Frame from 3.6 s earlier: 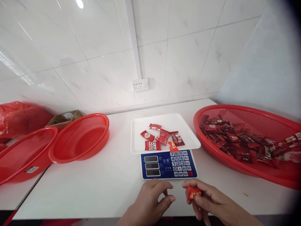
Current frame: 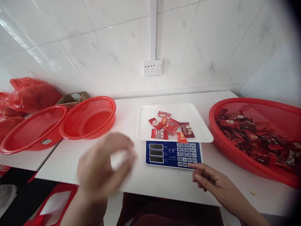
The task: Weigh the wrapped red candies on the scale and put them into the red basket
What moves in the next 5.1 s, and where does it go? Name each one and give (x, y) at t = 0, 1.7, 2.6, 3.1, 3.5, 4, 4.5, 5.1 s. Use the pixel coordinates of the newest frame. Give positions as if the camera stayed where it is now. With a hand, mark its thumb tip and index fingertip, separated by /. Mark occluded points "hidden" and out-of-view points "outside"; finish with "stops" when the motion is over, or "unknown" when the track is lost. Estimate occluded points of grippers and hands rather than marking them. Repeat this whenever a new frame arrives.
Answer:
red candy with white block pattern: (159, 134) (143, 125) (96, 131) (96, 131) (96, 131) (96, 131) (96, 131) hidden
red candy with round white logo: (155, 123) (155, 123) (158, 126) (132, 121) (116, 117) stops
square red candy packet: (172, 126) (172, 126) (172, 126) (172, 126) (175, 124) (172, 124) (156, 127) (97, 129)
small orange-red candy: (182, 137) (182, 137) (179, 137) (186, 136) (187, 137) (188, 137) (178, 135) (146, 133)
left hand: (112, 150)/(114, 135) (144, 128)/(141, 124) (154, 128)/(158, 124) (133, 121)/(133, 115) (177, 127)/(172, 120) (172, 129)/(173, 125) (158, 133)/(151, 116) (146, 134)/(148, 129)

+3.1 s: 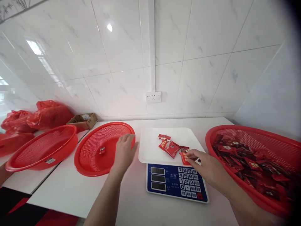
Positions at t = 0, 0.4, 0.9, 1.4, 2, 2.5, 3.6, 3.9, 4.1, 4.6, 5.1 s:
small red candy with yellow lettering: (163, 144) (163, 144) (163, 144) (163, 144) (163, 144) (163, 144) (143, 131) (107, 152) stops
red candy with round white logo: (135, 142) (120, 138) stops
square red candy packet: (172, 149) (175, 147) (172, 148) (158, 150) (101, 149) stops
small orange-red candy: (186, 159) (186, 161) (187, 161) (178, 158) (147, 155) (107, 156) stops
dark red candy packet: (185, 150) (185, 150) (185, 150) (185, 150) (185, 150) (176, 154) hidden hidden hidden hidden hidden
small red candy with white lettering: (164, 137) (164, 137) (164, 137) (164, 137) (164, 137) (164, 137) (142, 129) (111, 147) stops
left hand: (137, 142)/(136, 137) (177, 150)/(172, 143) (172, 153)/(173, 148) (158, 155)/(152, 138) (148, 156)/(150, 151) (147, 156)/(148, 149) (125, 161)/(126, 156) (122, 161)/(125, 156) (121, 159)/(122, 155) (132, 157)/(131, 152) (134, 158)/(133, 154)
right hand: (187, 157)/(186, 158) (188, 159)/(186, 161) (189, 159)/(188, 161) (181, 161)/(180, 162) (172, 160)/(171, 161) (176, 155)/(173, 153) (140, 132)/(138, 125) (134, 145)/(131, 131) (174, 146)/(169, 134) (272, 198)/(261, 179) (252, 172)/(249, 170)

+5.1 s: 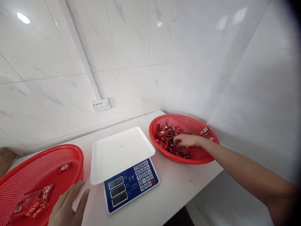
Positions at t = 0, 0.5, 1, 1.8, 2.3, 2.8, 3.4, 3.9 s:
long pink candy packet: hidden hidden (189, 139) (100, 167) (112, 164) stops
long red and white snack packet: hidden hidden (180, 134) (134, 162) (160, 159) (182, 157) stops
red candy with white emblem: hidden hidden hidden hidden hidden hidden (181, 133) (134, 213)
left hand: (83, 189)/(84, 183) (84, 191)/(82, 183) (87, 192)/(86, 184) (110, 169)/(104, 160) (105, 173)/(104, 167) (108, 184)/(108, 175) (113, 184)/(114, 177) (143, 200)/(143, 179)
right hand: (176, 145)/(175, 145) (187, 139)/(186, 136) (180, 137)/(175, 130) (132, 157)/(129, 157) (179, 147)/(172, 137) (172, 140)/(170, 131) (176, 125)/(176, 123) (145, 186)/(145, 177)

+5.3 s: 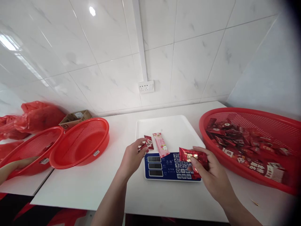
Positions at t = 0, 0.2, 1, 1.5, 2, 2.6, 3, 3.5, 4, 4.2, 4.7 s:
shiny dark red candy packet: (190, 156) (178, 140) (174, 136) stops
small dark maroon candy: hidden hidden (209, 160) (203, 168) (186, 184) (170, 136) (162, 138) stops
handful of red candy packets: hidden hidden hidden hidden hidden hidden hidden hidden (244, 136) (243, 137) (226, 127)
left hand: (146, 147)/(148, 141) (147, 149)/(148, 143) (164, 150)/(167, 145) (173, 154)/(176, 148) (184, 183)/(183, 188) (149, 163)/(149, 159) (146, 172)/(148, 171) (159, 176)/(159, 176) (161, 176)/(161, 176) (162, 177)/(162, 177) (159, 178)/(161, 178)
right hand: (191, 155)/(192, 148) (177, 140)/(178, 131) (199, 155)/(200, 141) (198, 167)/(196, 148) (180, 187)/(174, 167) (175, 141)/(170, 131) (222, 148)/(218, 138) (234, 144)/(226, 137) (236, 133)/(240, 136) (240, 132)/(241, 132) (223, 121)/(220, 124)

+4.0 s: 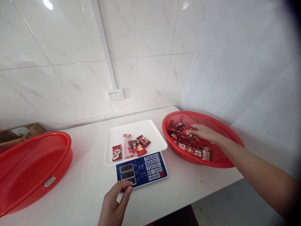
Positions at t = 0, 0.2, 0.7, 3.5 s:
handful of red candy packets: (190, 132) (189, 133) (178, 128) hidden
left hand: (132, 186)/(132, 186) (133, 187)/(134, 187) (130, 189)/(133, 188) (88, 168)/(84, 160)
right hand: (185, 131)/(188, 133) (187, 130)/(188, 130) (176, 123)/(175, 125) unknown

